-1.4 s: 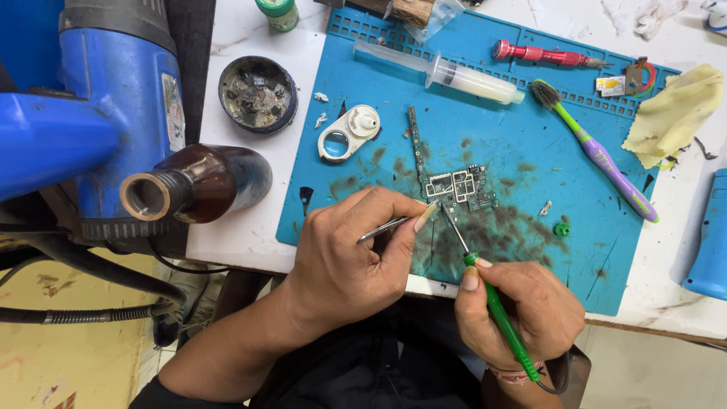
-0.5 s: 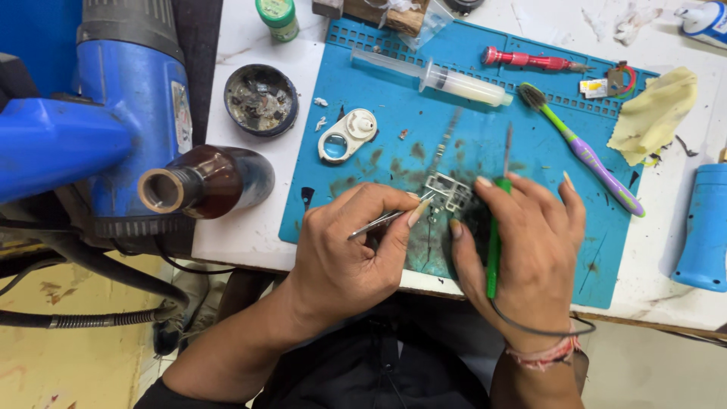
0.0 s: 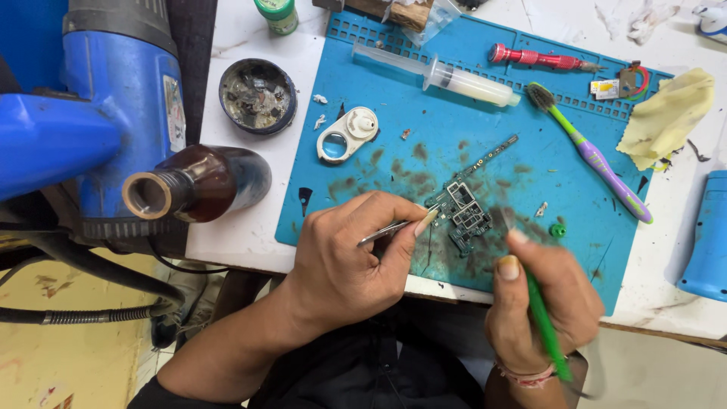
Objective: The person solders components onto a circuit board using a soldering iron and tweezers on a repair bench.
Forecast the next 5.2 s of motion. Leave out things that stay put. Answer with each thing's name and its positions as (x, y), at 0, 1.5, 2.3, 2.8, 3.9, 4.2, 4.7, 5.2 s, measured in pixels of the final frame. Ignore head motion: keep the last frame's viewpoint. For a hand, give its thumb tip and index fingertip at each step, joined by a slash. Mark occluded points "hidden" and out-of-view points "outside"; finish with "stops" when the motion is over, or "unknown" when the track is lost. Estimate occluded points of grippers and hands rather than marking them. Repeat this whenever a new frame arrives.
green soldering iron: (538, 312) (511, 301) (511, 300) (510, 301) (525, 294) (516, 302) (512, 302) (507, 305)
right hand: (511, 254)/(524, 233) (481, 260)/(496, 259) (482, 256)/(498, 257) (481, 256)/(497, 257) (499, 256)/(523, 248) (488, 255)/(508, 254) (483, 257)/(501, 257) (480, 260)/(497, 260)

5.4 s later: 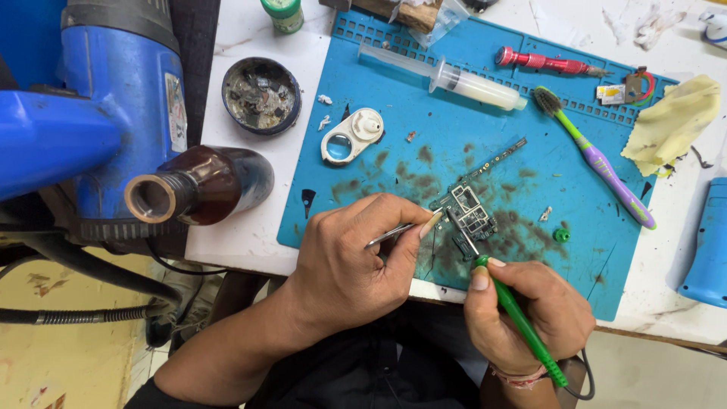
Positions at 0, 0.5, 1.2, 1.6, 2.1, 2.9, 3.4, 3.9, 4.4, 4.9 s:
green soldering iron: (511, 308) (513, 307) (505, 266) (510, 273) (519, 261) (553, 296) (541, 306) stops
metal tweezers: (398, 231) (397, 231) (396, 226) (394, 223) (396, 230) (409, 247) stops
phone circuit board: (469, 212) (469, 212) (470, 213) (454, 230) (451, 213) stops
left hand: (421, 226)/(422, 219) (422, 226)/(423, 219) (419, 224)/(420, 213) (417, 215)/(415, 202) (427, 224)/(422, 213) (437, 237)/(435, 228) stops
right hand: (483, 262)/(500, 262) (483, 261)/(503, 261) (473, 253)/(509, 218) (492, 249)/(515, 222) (478, 232)/(529, 209) (524, 262)/(542, 259) (516, 270)/(530, 269) stops

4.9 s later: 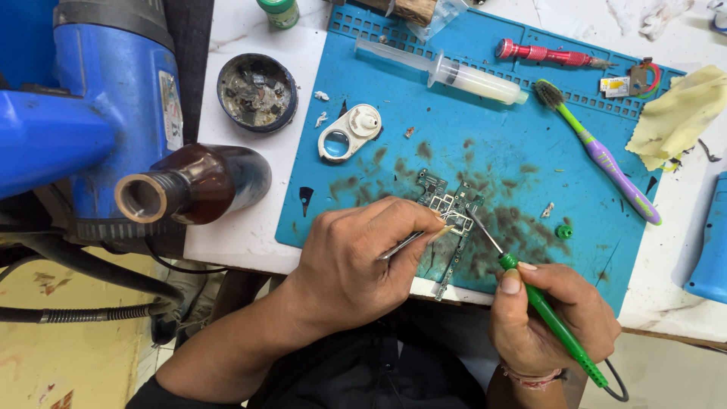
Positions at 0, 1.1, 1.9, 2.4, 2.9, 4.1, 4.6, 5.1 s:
green soldering iron: (541, 307) (513, 280) (535, 298) (546, 304) (621, 287) (718, 314) (698, 302) (698, 301)
metal tweezers: (407, 242) (395, 229) (451, 201) (486, 95) (581, 254) (706, 269) (688, 256) (685, 253)
phone circuit board: (450, 211) (468, 208) (479, 213) stops
flux syringe: (459, 75) (459, 75) (459, 75) (459, 75) (459, 75) (549, 136) (564, 150) (571, 156)
left hand: (435, 233)/(430, 225) (427, 228)/(427, 211) (476, 197)/(485, 173) (521, 104)/(510, 91) (564, 217)/(558, 205) (548, 147)/(604, 125) (539, 144)/(594, 142) (535, 143)/(593, 138)
right hand: (514, 266)/(531, 268) (473, 242)/(497, 232) (500, 256)/(531, 249) (512, 260)/(545, 253) (556, 263)/(636, 236) (711, 282)/(722, 276) (686, 269)/(702, 265) (685, 266)/(706, 267)

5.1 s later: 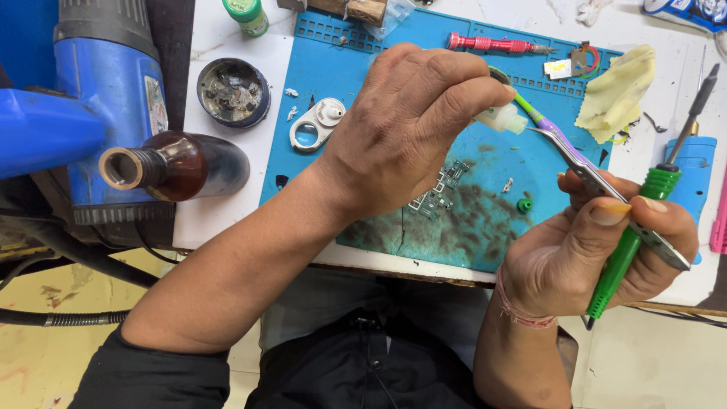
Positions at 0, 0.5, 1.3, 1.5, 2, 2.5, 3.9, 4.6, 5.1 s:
green soldering iron: (630, 239) (628, 239) (627, 231) (573, 227) (620, 250) hidden (469, 208) (502, 273) (494, 276)
metal tweezers: (613, 197) (613, 197) (608, 195) (553, 184) (475, 109) (374, 199) (379, 171) (393, 187) (392, 188)
phone circuit board: (435, 187) (435, 187) (435, 187) (435, 187) (435, 187) (435, 187) (419, 176) (408, 175) (408, 175)
flux syringe: (484, 112) (484, 115) (430, 78) (401, 42) stops
left hand: (460, 109)/(495, 93) (453, 113)/(493, 96) (422, 108)/(466, 57) (444, 155)/(502, 103) (461, 140)/(462, 124) (401, 205)/(395, 190) (403, 178)/(392, 159) (409, 187)/(399, 174) (408, 189)/(399, 176)
right hand: (612, 207)/(636, 208) (612, 207)/(633, 208) (610, 195)/(625, 198) (547, 187)/(579, 189) (548, 228)/(647, 210) (533, 301)/(643, 277) (434, 200)/(456, 173) (481, 242)/(500, 238) (473, 242)/(488, 239)

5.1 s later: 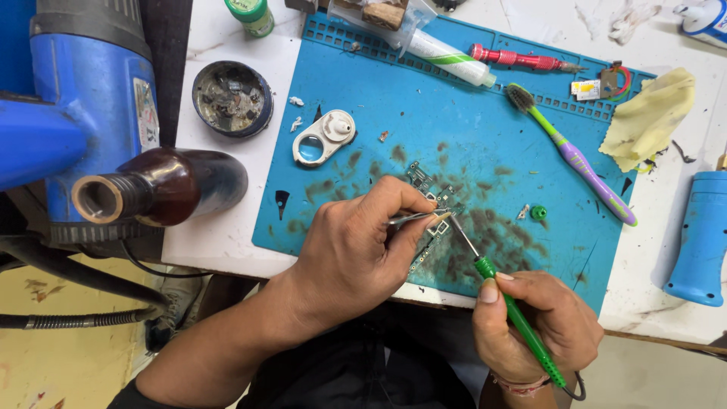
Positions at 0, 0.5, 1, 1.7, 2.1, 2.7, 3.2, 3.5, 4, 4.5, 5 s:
green soldering iron: (515, 315) (514, 314) (532, 304) (485, 266) (491, 237) (530, 309) (506, 311) (501, 309) (496, 311) (498, 309) (495, 314)
metal tweezers: (413, 217) (408, 211) (403, 211) (341, 209) (342, 208) (371, 218) stops
left hand: (432, 218)/(423, 204) (428, 217)/(418, 200) (425, 216)/(417, 197) (390, 212)/(363, 192) (394, 216)/(370, 190) (398, 222)/(386, 205) stops
right hand: (493, 275)/(511, 273) (492, 274)/(509, 272) (512, 269)/(523, 249) (447, 266)/(469, 223) (416, 244)/(486, 183) (497, 258)/(517, 226) (471, 270)/(484, 265) (470, 268)/(484, 263) (468, 270)/(482, 267) (468, 268)/(481, 265) (466, 271)/(479, 272)

